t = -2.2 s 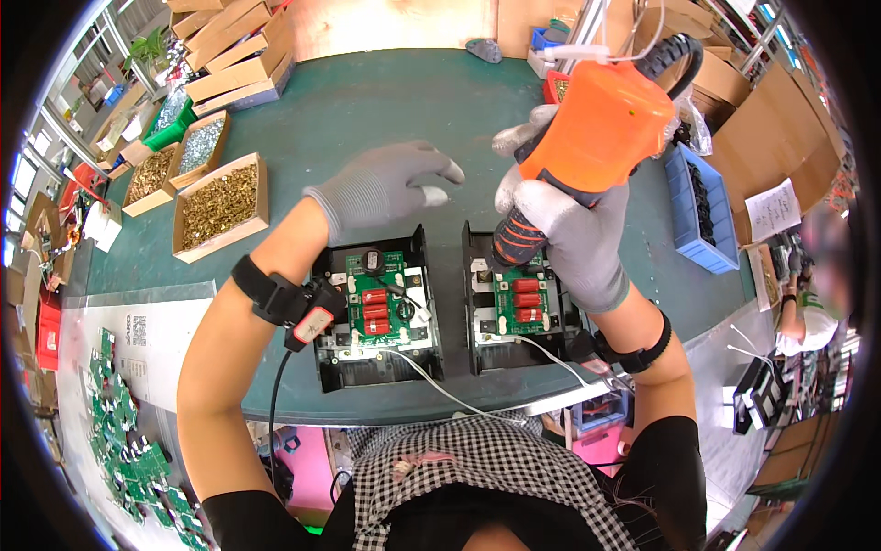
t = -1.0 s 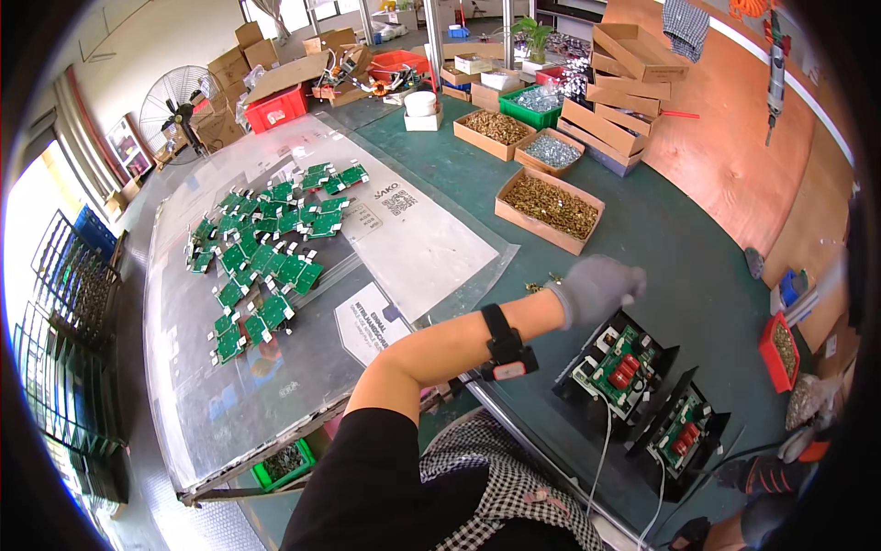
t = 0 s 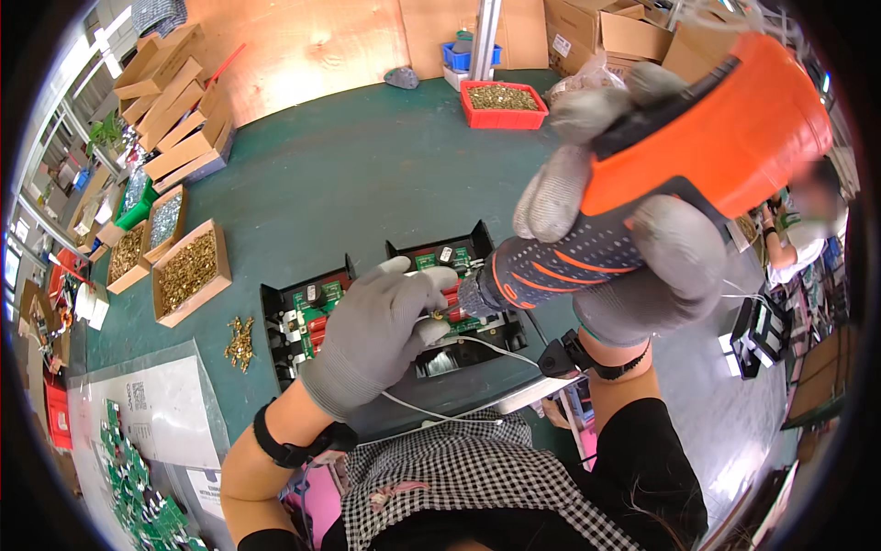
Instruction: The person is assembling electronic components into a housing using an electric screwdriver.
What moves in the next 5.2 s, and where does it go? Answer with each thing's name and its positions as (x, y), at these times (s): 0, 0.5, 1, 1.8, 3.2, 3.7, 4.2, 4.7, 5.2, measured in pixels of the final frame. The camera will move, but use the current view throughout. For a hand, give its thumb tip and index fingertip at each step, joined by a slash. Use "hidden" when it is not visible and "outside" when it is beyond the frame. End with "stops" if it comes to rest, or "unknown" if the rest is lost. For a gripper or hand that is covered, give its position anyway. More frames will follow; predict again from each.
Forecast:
orange electric screwdriver: (654, 193) (549, 131) (549, 134) (526, 141) (510, 145) (523, 147) (516, 152) (527, 150) (698, 181)
left hand: (441, 326)/(446, 280) (425, 290)/(455, 254) (429, 291)/(453, 257) (427, 286)/(450, 257) (423, 281)/(444, 256) (427, 272)/(442, 255) (430, 277)/(446, 255) (403, 256)/(419, 226) (261, 357)/(256, 347)
right hand: (660, 224)/(617, 49) (511, 158)/(511, 101) (504, 165)/(508, 107) (477, 175)/(488, 133) (465, 185)/(480, 132) (472, 181)/(490, 130) (469, 191)/(484, 139) (496, 169)/(493, 131) (710, 144)/(699, 92)

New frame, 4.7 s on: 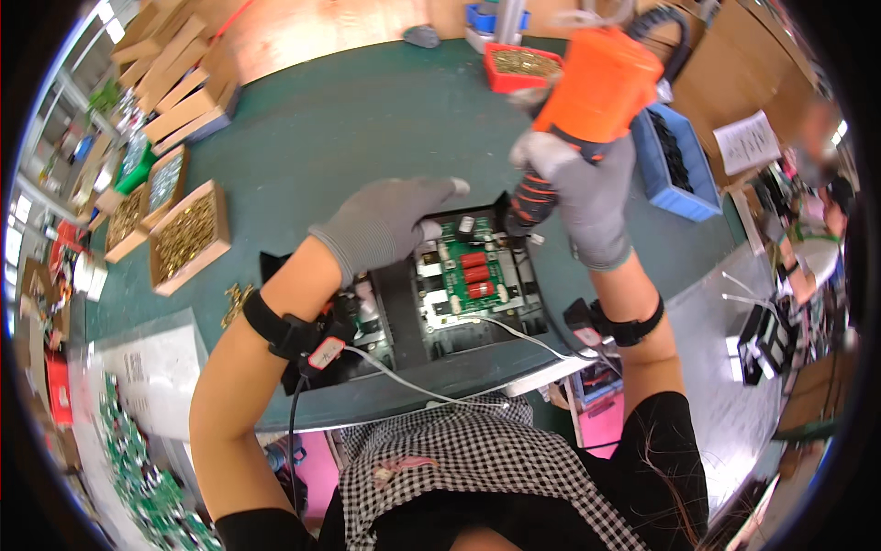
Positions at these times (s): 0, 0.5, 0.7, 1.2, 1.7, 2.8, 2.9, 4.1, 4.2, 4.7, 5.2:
orange electric screwdriver: (581, 124) (753, 189) (703, 252) (361, 375) (273, 324) (482, 363) (513, 364) (727, 277) (724, 273) (664, 189) (611, 173)
small brass screw: hidden hidden hidden (324, 360) (304, 354) (356, 345) (362, 344) (481, 331) (480, 330) hidden hidden
left hand: (425, 224)/(444, 193) (264, 324)/(259, 314) (260, 311)/(253, 301) (338, 363)/(316, 327) (318, 359)/(298, 323) (373, 352)/(358, 322) (379, 351)/(366, 321) (495, 335)/(488, 317) (498, 335)/(493, 314) (473, 308)/(483, 282) (481, 298)/(480, 280)
right hand: (545, 140)/(544, 97) (773, 157)/(763, 98) (748, 269)/(710, 101) (343, 506)/(179, 127) (276, 429)/(134, 137) unknown

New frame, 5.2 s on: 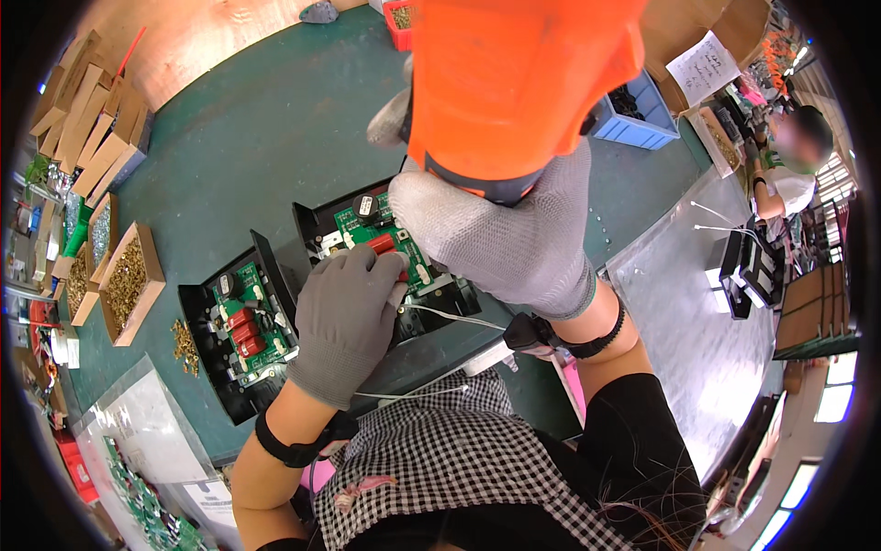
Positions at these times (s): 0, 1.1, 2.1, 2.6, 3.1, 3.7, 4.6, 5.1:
orange electric screwdriver: (502, 103) (505, 35) (220, 149) stops
left hand: (400, 287)/(394, 267) (207, 400)/(190, 392) outside outside outside outside outside outside
right hand: (398, 193)/(430, 67) (472, 10)/outside (165, 368)/(160, 357) (428, 369)/(432, 353) (456, 297)/(450, 289) (417, 352)/(424, 360) (529, 505)/(525, 499) outside

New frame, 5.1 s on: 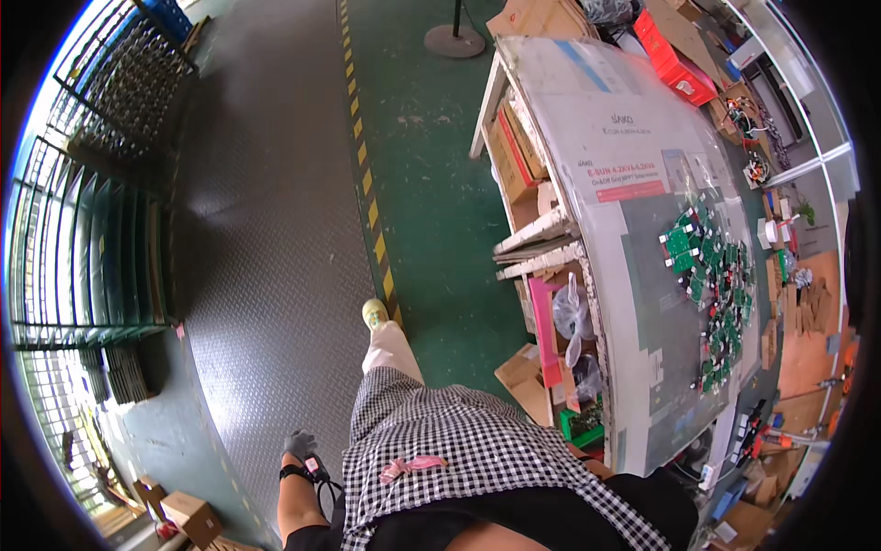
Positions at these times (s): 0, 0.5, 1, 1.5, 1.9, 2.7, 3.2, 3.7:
large pedestal fan: (454, 30) (454, 30) (454, 30) (454, 30) outside outside outside outside
left hand: (303, 430)/(305, 428) (329, 102)/(330, 100) (308, 47)/(307, 52) outside outside outside outside outside
right hand: (529, 449)/(536, 447) (481, 292)/(478, 305) (455, 119)/(450, 125) (409, 68)/(401, 69) (361, 40)/(357, 41) (326, 29)/(321, 33) stops

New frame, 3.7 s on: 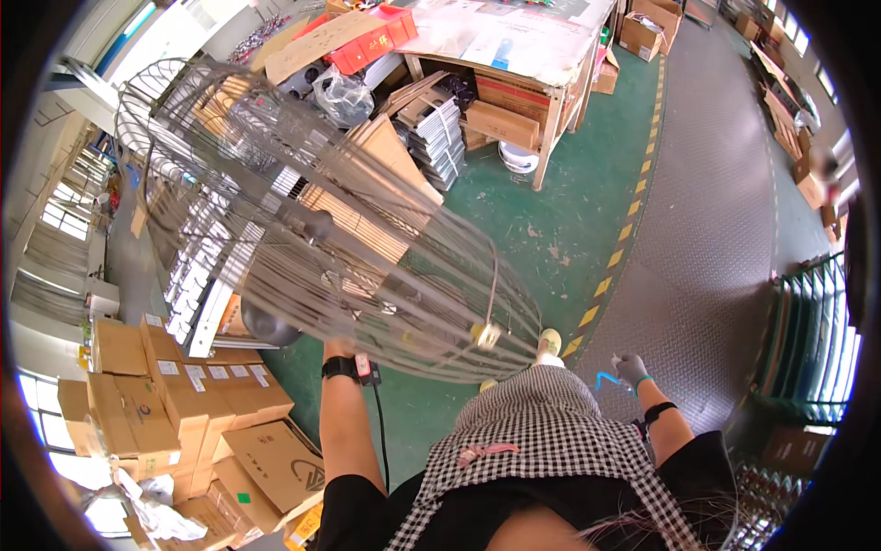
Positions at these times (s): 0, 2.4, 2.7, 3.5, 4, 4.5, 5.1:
large pedestal fan: (310, 234) (351, 192) (351, 192) (351, 192) hidden hidden hidden
left hand: (331, 293)/(331, 288) (491, 338)/(491, 343) (562, 141)/(551, 145) (615, 146)/(615, 149) (634, 35)/(631, 36) (624, 4)/(623, 6) (598, 48)/(597, 52)
right hand: (613, 359)/(617, 365) (689, 239)/(690, 248) (712, 209)/(709, 213) (714, 119)/(715, 125) (705, 69)/(705, 72) (663, 19)/(663, 22) (662, 27)/(664, 29)

